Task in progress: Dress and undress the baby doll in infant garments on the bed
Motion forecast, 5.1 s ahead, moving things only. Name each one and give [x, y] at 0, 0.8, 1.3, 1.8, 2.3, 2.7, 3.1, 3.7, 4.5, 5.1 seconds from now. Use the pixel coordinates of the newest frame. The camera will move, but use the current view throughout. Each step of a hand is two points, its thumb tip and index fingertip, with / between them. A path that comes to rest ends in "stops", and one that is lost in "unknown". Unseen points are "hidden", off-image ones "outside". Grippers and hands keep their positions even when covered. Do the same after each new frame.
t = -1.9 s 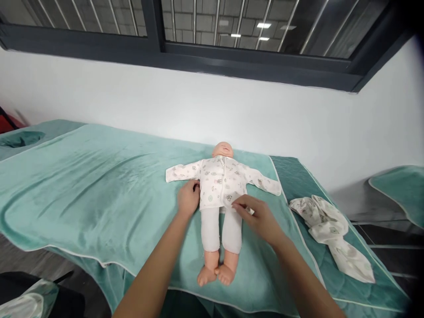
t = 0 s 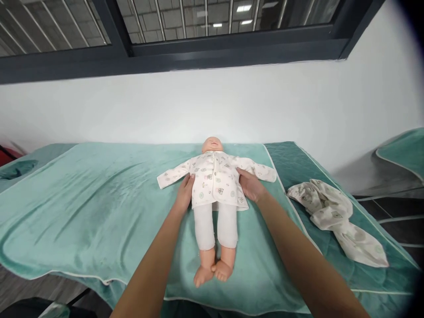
white printed baby shirt: [215, 178] [219, 171] [219, 171] [219, 171] [219, 170] [219, 164] [235, 163] [237, 164] [240, 165] [242, 168]
baby doll: [215, 198] [216, 185] [219, 184] stops
right hand: [237, 167]/[229, 165] [246, 161]/[241, 159] [278, 166]/[277, 162] [233, 195]/[236, 180] [231, 197]/[232, 190] [246, 186]/[243, 189] [259, 181]/[258, 185] [254, 188]/[251, 182] [252, 196]/[247, 185] unknown

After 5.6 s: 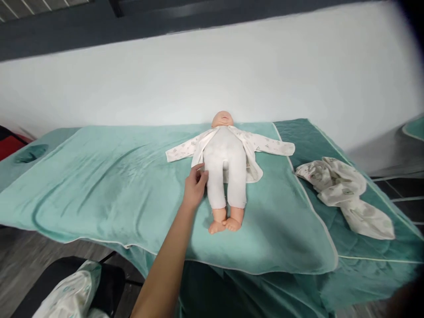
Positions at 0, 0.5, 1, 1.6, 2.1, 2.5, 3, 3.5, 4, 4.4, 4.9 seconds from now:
white printed baby pants: [343, 191] [343, 191] [337, 201] [278, 297] [259, 272] [222, 253] [213, 234] [203, 229] [213, 216] [233, 227] [222, 220]
left hand: [206, 172]/[205, 166] [203, 176]/[203, 171] [230, 242]/[237, 223] [242, 227]/[238, 193] [243, 167]/[235, 158] [204, 127]/[220, 141] [201, 143]/[222, 146] [209, 157]/[217, 151] [222, 167]/[226, 152] [237, 208]/[242, 187] [240, 190]/[242, 185]

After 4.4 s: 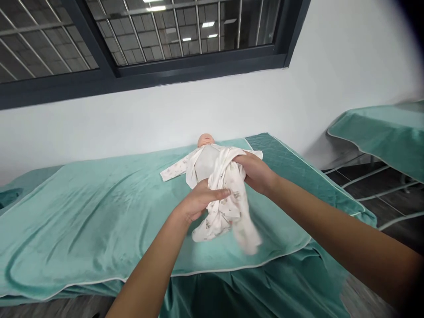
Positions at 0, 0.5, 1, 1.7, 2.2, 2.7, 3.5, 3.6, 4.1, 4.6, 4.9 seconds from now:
white printed baby pants: [227, 196] [220, 201] [227, 228] [236, 224] [226, 204] [222, 187] [225, 177] [226, 177] [227, 181] [221, 174] [218, 173]
baby doll: [208, 165] [208, 165] [208, 165] [208, 165] [208, 165] [215, 157] [217, 153] [217, 153] [215, 155] stops
left hand: [228, 189]/[229, 180] [228, 182]/[230, 181] [229, 212]/[231, 212] [246, 203]/[244, 201] [227, 188]/[224, 181] [215, 170]/[218, 167] [219, 163]/[219, 159] [219, 161]/[219, 158] [222, 170]/[225, 163] [212, 163]/[210, 164] [207, 158]/[206, 162]
right hand: [226, 159]/[218, 155] [226, 180]/[219, 180] [234, 215]/[230, 210] [239, 206]/[235, 196] [234, 190]/[232, 186] [230, 179]/[227, 173] [234, 176]/[234, 172] [234, 176]/[235, 172] [235, 179]/[236, 175] [233, 164]/[229, 157] [214, 169]/[210, 168]

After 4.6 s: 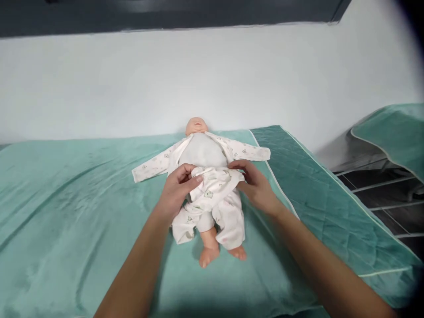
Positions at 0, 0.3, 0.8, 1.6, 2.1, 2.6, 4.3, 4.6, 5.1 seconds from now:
white printed baby pants: [213, 199] [208, 201] [209, 199] [209, 200] [210, 202] [205, 203] [214, 206] [217, 221] [214, 250]
left hand: [201, 176]/[198, 175] [194, 164]/[194, 169] [199, 180]/[195, 174] [192, 174]/[190, 176] [205, 192]/[204, 182] [189, 175]/[190, 173] [204, 192]/[198, 181] [211, 210]/[206, 193] [206, 261]/[205, 254]
right hand: [234, 178]/[229, 166] [203, 187]/[197, 182] [207, 174]/[203, 169] [210, 181]/[206, 175] [213, 178]/[214, 173] [208, 198]/[195, 179] [205, 189]/[201, 177] [206, 204]/[202, 195] [210, 230]/[208, 226]

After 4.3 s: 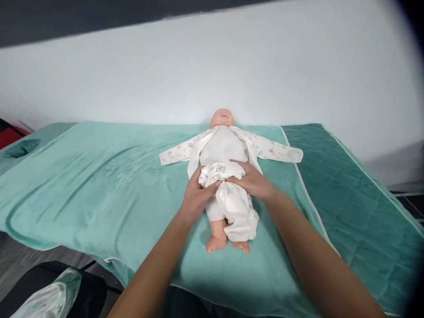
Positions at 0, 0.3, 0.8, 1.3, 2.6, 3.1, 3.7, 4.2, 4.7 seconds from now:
white printed baby pants: [229, 195] [231, 206] [226, 227] [215, 242] [220, 248] [216, 244] [210, 222] [215, 221] [214, 219]
left hand: [222, 181]/[217, 169] [227, 197]/[223, 182] [217, 241]/[215, 235] [201, 274]/[196, 253] [202, 253]/[206, 239] [202, 220]/[201, 231] [198, 167]/[195, 178] [197, 226]/[194, 237] [199, 207]/[201, 211]
right hand: [223, 178]/[220, 167] [223, 191]/[219, 183] [222, 216]/[221, 212] [218, 220]/[216, 217] [223, 236]/[219, 218] [221, 240]/[217, 218] [213, 216]/[222, 213] [226, 198]/[227, 199] [215, 223]/[214, 203]

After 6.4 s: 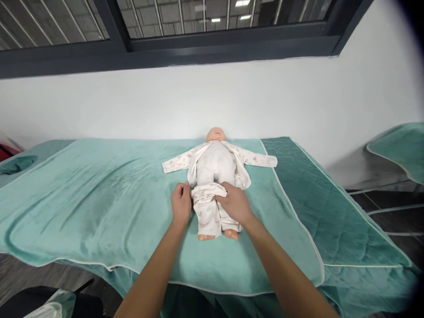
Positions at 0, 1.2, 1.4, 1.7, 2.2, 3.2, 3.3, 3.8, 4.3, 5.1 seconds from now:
left hand: [187, 183]/[189, 194] [191, 166]/[191, 166] [172, 170]/[172, 170] [168, 179]/[171, 171] [173, 180]/[177, 172] [197, 179]/[195, 184] [198, 182]/[196, 185] [197, 193]/[199, 192] [197, 188]/[200, 189] [201, 198]/[204, 197]
right hand: [218, 195]/[218, 193] [245, 170]/[246, 176] [256, 167]/[254, 174] [269, 170]/[270, 169] [262, 175]/[261, 168] [238, 189]/[236, 190] [237, 193]/[235, 192] [237, 195]/[240, 194] [234, 177]/[238, 178] [229, 173]/[233, 179]

